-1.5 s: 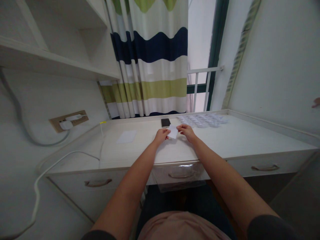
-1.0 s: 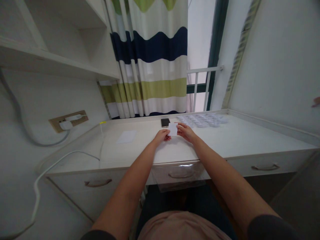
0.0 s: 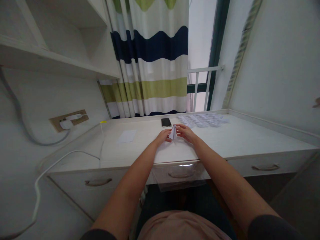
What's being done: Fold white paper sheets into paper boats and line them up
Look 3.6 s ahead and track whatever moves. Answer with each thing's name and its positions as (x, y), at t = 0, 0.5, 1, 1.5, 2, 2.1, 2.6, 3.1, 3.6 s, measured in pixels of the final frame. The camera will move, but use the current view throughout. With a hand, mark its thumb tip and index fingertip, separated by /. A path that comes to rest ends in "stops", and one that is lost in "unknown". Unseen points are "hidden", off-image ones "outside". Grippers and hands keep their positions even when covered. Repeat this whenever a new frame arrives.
left hand: (172, 132)/(174, 131) (173, 131)/(176, 132) (170, 131)/(169, 129) (172, 133)/(171, 132) (170, 129)/(169, 129) (171, 130)/(170, 129) (170, 132)/(168, 131) (168, 130)/(167, 130) (167, 129)/(165, 129)
right hand: (175, 128)/(174, 126) (175, 129)/(175, 130) (177, 131)/(176, 127) (176, 131)/(174, 129) (174, 130)/(176, 130) (174, 131)/(175, 130) (173, 133)/(174, 132) (172, 134)/(174, 133) (171, 131)/(171, 131)

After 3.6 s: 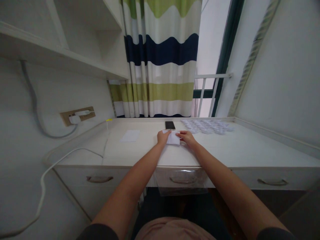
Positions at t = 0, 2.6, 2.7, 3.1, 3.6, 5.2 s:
left hand: (171, 131)/(169, 132) (175, 135)/(174, 130) (176, 135)/(174, 130) (176, 137)/(175, 133) (177, 139)/(176, 135) (173, 134)/(171, 132)

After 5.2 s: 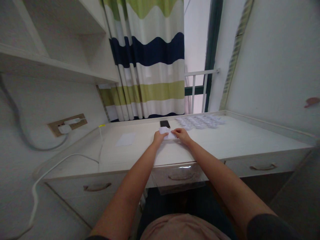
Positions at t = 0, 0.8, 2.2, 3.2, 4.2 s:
folded white paper: (169, 134) (171, 137) (172, 138) (172, 139) (172, 141)
left hand: (168, 134)/(166, 132) (172, 136)/(170, 133) (171, 131)/(173, 130) (173, 134)/(174, 136) (175, 139)/(173, 140)

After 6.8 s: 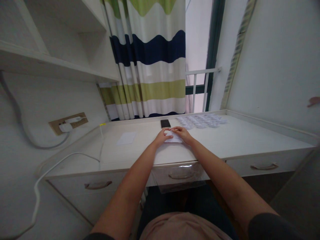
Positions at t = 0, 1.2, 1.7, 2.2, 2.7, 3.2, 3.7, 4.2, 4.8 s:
folded white paper: (173, 137) (169, 132) (170, 131) stops
left hand: (173, 137)/(171, 130) (168, 128)/(170, 129) (168, 129)/(169, 130) (168, 130)/(169, 130) (168, 127)/(169, 126) (169, 129)/(168, 125) (169, 131)/(168, 127) (166, 128)/(166, 124) (164, 132)/(166, 130)
right hand: (172, 131)/(171, 131) (173, 131)/(173, 132) (174, 129)/(175, 131) (174, 130)/(175, 130) (175, 128)/(178, 130) (172, 132)/(173, 130) (172, 133)/(173, 131) (178, 129)/(178, 127) (176, 131)/(176, 129)

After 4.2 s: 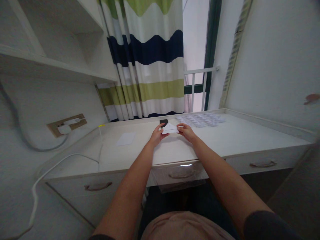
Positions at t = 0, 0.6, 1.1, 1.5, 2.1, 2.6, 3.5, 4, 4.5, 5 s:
folded white paper: (170, 129) (170, 129) (171, 130) (171, 131) (170, 131) (171, 132) (172, 136) (171, 137) (172, 137) (173, 134)
left hand: (166, 128)/(165, 124) (163, 132)/(165, 130) (167, 132)/(166, 129) (166, 132)/(166, 129) (166, 132)/(166, 130) (166, 132)/(167, 131) (171, 134)/(171, 135) (171, 135)/(171, 136) (171, 134)/(171, 135) (170, 132)/(170, 133)
right hand: (177, 129)/(177, 127) (175, 131)/(175, 129) (175, 131)/(175, 128) (175, 132)/(175, 129) (175, 131)/(175, 129) (176, 130)/(176, 130) (173, 132)/(174, 132) (172, 134)/(172, 134) (174, 133)/(174, 133) (175, 129)/(175, 129)

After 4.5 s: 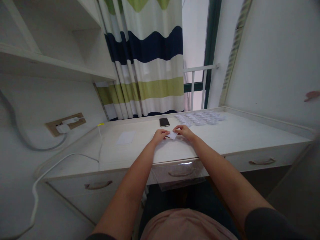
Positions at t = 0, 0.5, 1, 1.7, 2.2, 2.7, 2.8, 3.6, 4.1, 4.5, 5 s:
right hand: (173, 131)/(173, 132) (175, 127)/(175, 128) (176, 125)/(175, 127) (175, 126)/(174, 127) (170, 131)/(173, 131) (170, 130)/(171, 130) (170, 131)/(170, 131) (169, 132)/(169, 134) (172, 133)/(170, 131) stops

